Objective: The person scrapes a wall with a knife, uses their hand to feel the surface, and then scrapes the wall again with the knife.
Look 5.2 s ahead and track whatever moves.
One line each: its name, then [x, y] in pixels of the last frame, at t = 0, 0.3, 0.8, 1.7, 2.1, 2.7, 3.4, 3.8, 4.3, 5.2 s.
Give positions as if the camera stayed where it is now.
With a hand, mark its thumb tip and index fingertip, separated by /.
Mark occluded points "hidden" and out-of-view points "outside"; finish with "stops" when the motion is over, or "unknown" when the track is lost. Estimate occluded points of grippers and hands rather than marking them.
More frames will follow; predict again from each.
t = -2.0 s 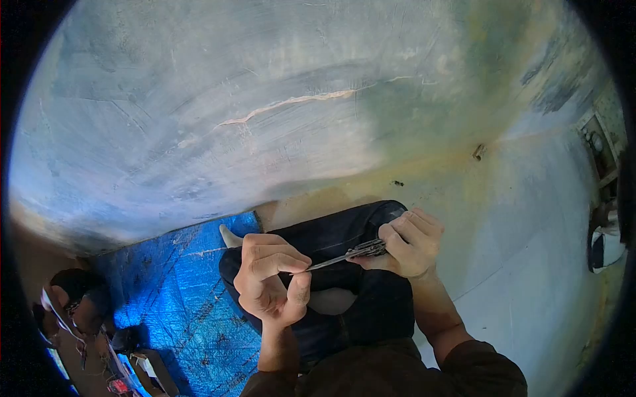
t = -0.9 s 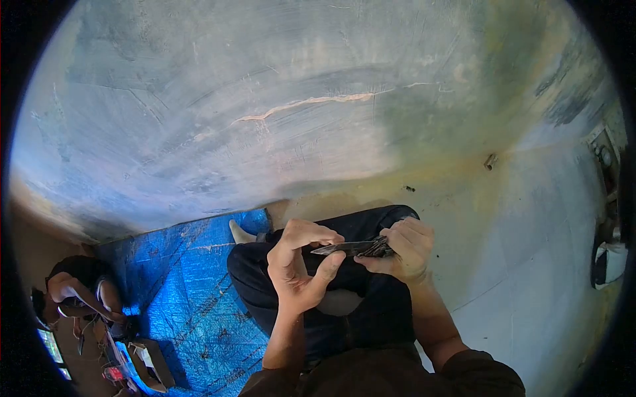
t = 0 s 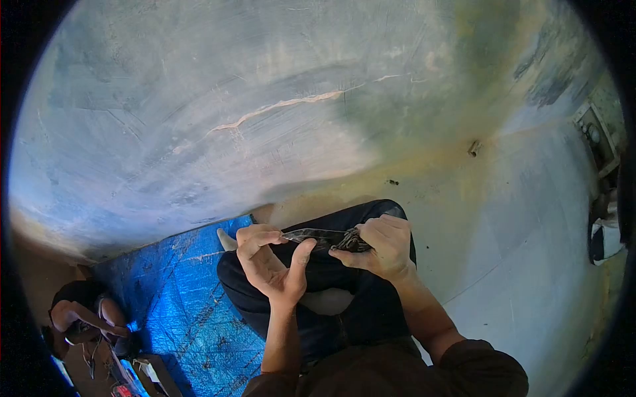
black folding knife: [339, 239] [342, 236] [342, 235] [323, 240] [313, 243] [311, 247] [308, 243] [307, 237] [295, 200] [258, 187]
left hand: [314, 240]/[274, 235] [312, 235]/[273, 229] [313, 232]/[303, 234] [282, 257]/[281, 248] [266, 259]/[265, 247] [265, 263]/[260, 247] [261, 252]/[265, 244] [260, 242]/[259, 238] [254, 183]/[259, 195] [227, 178]/[235, 195]
right hand: [329, 253]/[360, 235] [331, 248]/[361, 236] [332, 246]/[361, 234] [354, 242]/[365, 220] [354, 241]/[363, 224] [351, 249]/[369, 231] [346, 248]/[369, 230] [340, 243]/[359, 220] [317, 224]/[328, 201] [267, 194]/[300, 197]

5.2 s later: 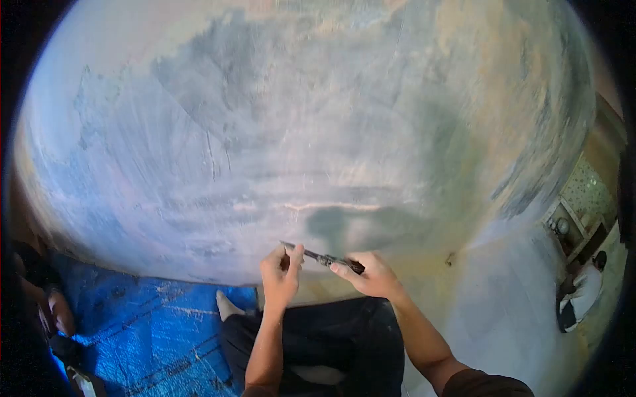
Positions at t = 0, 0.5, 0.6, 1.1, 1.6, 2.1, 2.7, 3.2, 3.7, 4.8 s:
black folding knife: [324, 260] [352, 149] [359, 98] [320, 23] [317, 23] [315, 22] [320, 23] [316, 26] [316, 27] [311, 30]
left hand: [300, 247]/[298, 262] [320, 132]/[314, 156] [331, 80]/[318, 101] [298, 18]/[278, 30] [303, 64]/[289, 24] [305, 66]/[284, 22] [310, 68]/[286, 20] [310, 69]/[275, 21] stops
right hand: [334, 266]/[352, 274] [360, 170]/[377, 163] [367, 118]/[382, 111] [328, 34]/[347, 30] [328, 36]/[347, 32] [323, 36]/[342, 31] [328, 37]/[347, 33] [325, 38]/[345, 39] [327, 39]/[348, 46] [320, 45]/[338, 56]

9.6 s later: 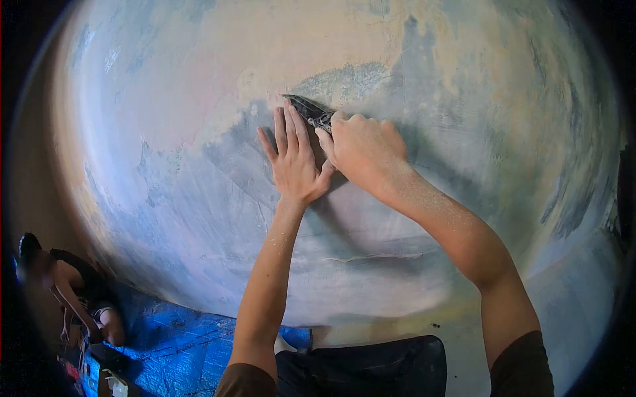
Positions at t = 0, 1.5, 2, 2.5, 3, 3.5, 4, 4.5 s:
left hand: [337, 152]/[289, 109] [335, 157]/[295, 115] [330, 149]/[293, 111] [335, 156]/[292, 113] [325, 148]/[292, 108] [330, 152]/[293, 112] [322, 141]/[289, 106] [325, 150]/[289, 113]

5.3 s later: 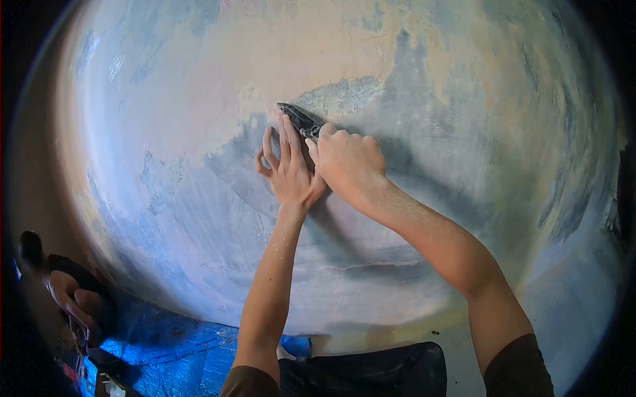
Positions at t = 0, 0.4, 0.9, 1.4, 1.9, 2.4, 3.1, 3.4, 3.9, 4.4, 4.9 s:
left hand: [314, 150]/[284, 119] [323, 162]/[287, 126] [314, 155]/[283, 123] [320, 158]/[284, 123] [320, 163]/[285, 127] [321, 162]/[284, 126] [325, 164]/[283, 128] [320, 159]/[282, 122] [324, 158]/[283, 121] [322, 160]/[280, 123] [316, 155]/[280, 120]

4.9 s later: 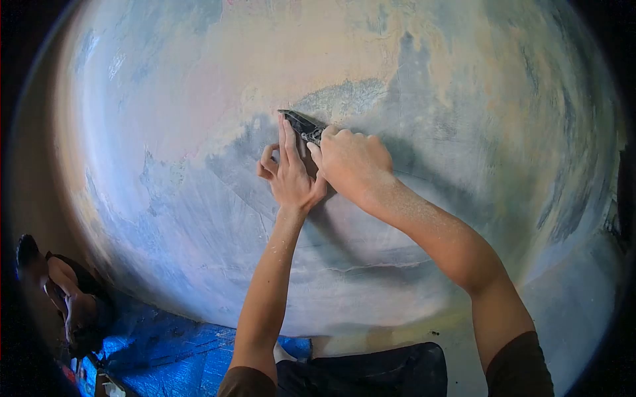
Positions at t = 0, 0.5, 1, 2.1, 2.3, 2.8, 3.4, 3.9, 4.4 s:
left hand: [319, 157]/[284, 121] [323, 163]/[285, 126] [323, 159]/[286, 123] [324, 162]/[287, 126] [324, 160]/[286, 123] [322, 161]/[288, 126] [328, 162]/[290, 124] [332, 164]/[292, 124] [335, 157]/[288, 119]
right hand: [312, 146]/[336, 150] [313, 151]/[337, 155] [314, 150]/[337, 151] [315, 151]/[338, 153] [316, 147]/[339, 149] [315, 152]/[338, 154] [319, 148]/[342, 148] [321, 144]/[347, 146] [322, 139]/[347, 141]

